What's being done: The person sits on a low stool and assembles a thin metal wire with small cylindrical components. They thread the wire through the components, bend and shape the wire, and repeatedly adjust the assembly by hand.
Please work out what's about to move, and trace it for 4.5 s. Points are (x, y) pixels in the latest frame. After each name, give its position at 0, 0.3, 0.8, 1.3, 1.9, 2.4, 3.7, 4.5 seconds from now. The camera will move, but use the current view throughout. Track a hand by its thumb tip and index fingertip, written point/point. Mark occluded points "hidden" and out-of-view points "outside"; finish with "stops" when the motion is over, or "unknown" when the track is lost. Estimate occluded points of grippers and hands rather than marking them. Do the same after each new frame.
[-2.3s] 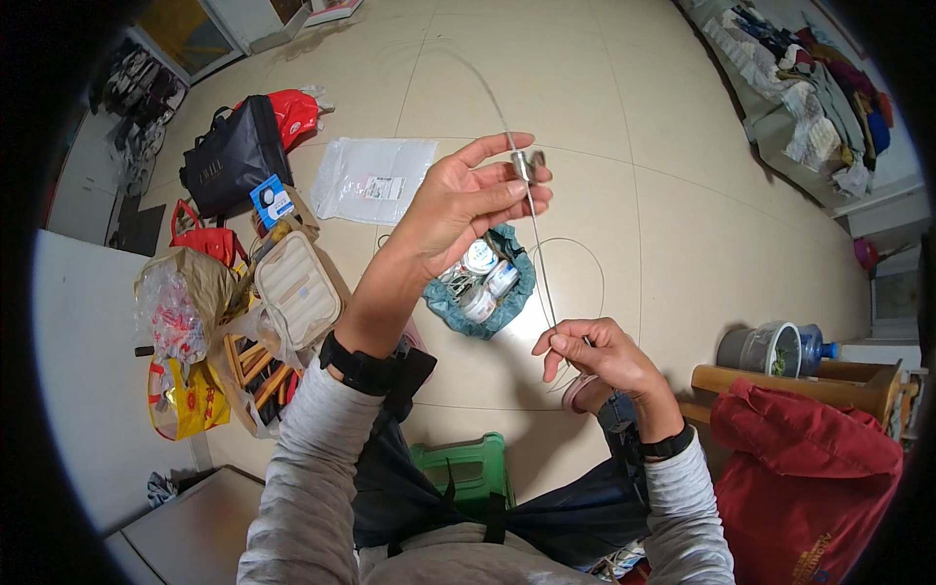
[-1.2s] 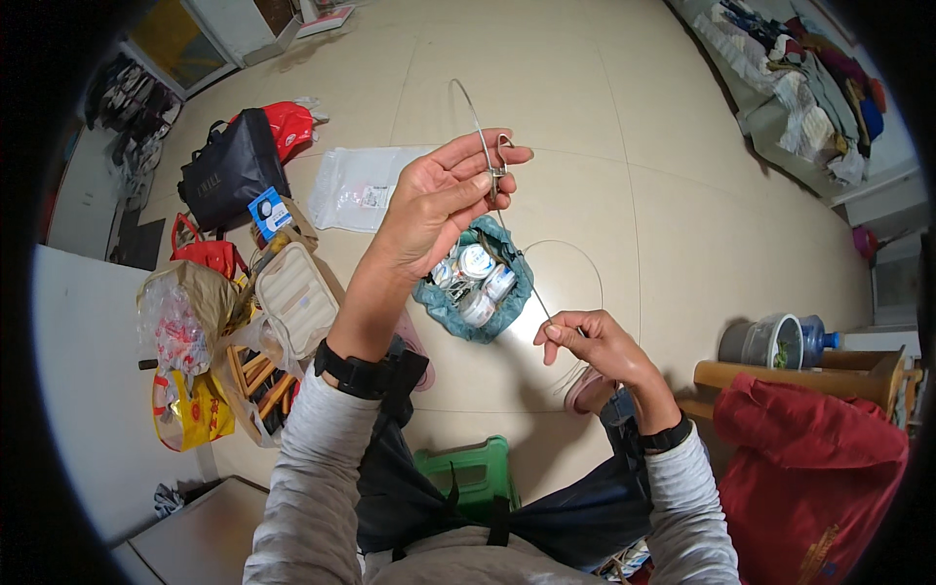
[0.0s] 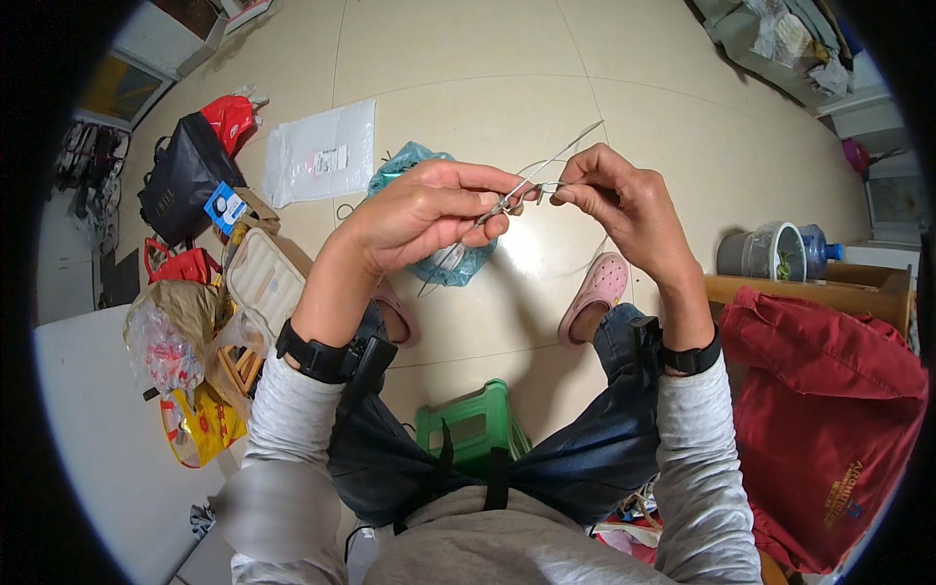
left hand: (491, 200)/(523, 191) (490, 197)/(520, 195) (474, 183)/(496, 190) (474, 183)/(479, 197) (458, 179)/(457, 185) (455, 179)/(453, 187) unknown
right hand: (561, 189)/(570, 178) (561, 188)/(558, 162) (561, 196)/(567, 218) (581, 190)/(581, 221) (585, 196)/(580, 200) (587, 198)/(583, 193) (567, 204)/(568, 192) (576, 190)/(563, 197)

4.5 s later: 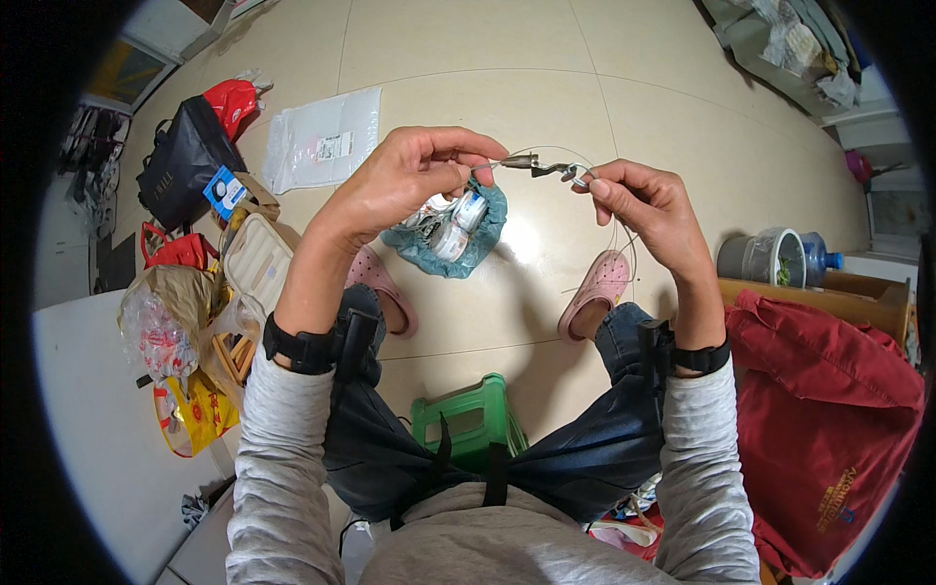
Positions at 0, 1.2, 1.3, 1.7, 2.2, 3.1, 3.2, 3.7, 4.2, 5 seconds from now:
thin metal wire with cylindrical hook fittings: (543, 167) (550, 164) (552, 165) (543, 183) (559, 155) (543, 146) (544, 147) (543, 160) (537, 153) (541, 138)
left hand: (480, 177)/(502, 159) (484, 155)/(487, 165) (487, 156)/(488, 166) (527, 190)/(527, 197) (497, 140)/(490, 160) (482, 134)/(476, 153) (485, 136)/(477, 155) (509, 153)/(506, 170) (489, 141)/(487, 158) (474, 118)/(475, 134)
right hand: (591, 184)/(577, 191) (590, 191)/(595, 187) (588, 195)/(594, 187) (557, 195)/(564, 182) (631, 134)/(623, 143) (591, 163)/(571, 173) (588, 167)/(572, 163) (565, 180)/(579, 175) (580, 180)/(584, 176) (610, 166)/(610, 171)

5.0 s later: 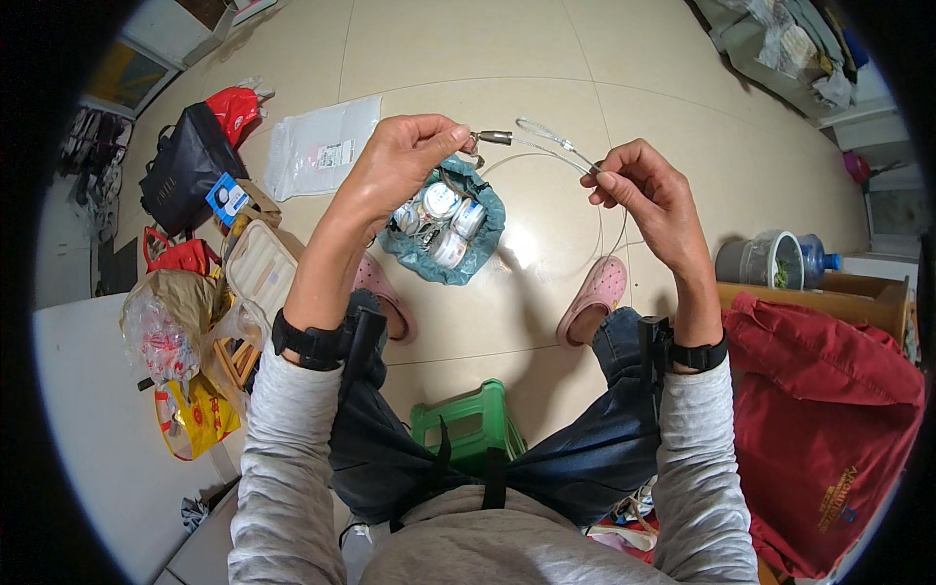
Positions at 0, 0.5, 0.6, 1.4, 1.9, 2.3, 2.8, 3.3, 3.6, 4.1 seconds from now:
left hand: (469, 128)/(471, 143) (453, 123)/(460, 140) (454, 123)/(462, 141) (468, 131)/(476, 146) (490, 138)/(501, 162) (498, 140)/(514, 161) (496, 151)/(499, 143) (504, 156)/(504, 139) (507, 160)/(513, 146) (502, 165)/(513, 157)
right hand: (601, 173)/(602, 177) (590, 176)/(599, 172) (588, 179)/(597, 176) (588, 234)/(587, 233) (526, 197)/(527, 203) (525, 185)/(523, 188) (527, 175)/(535, 169) (528, 174)/(533, 158) (527, 175)/(536, 162) (517, 183)/(532, 158)

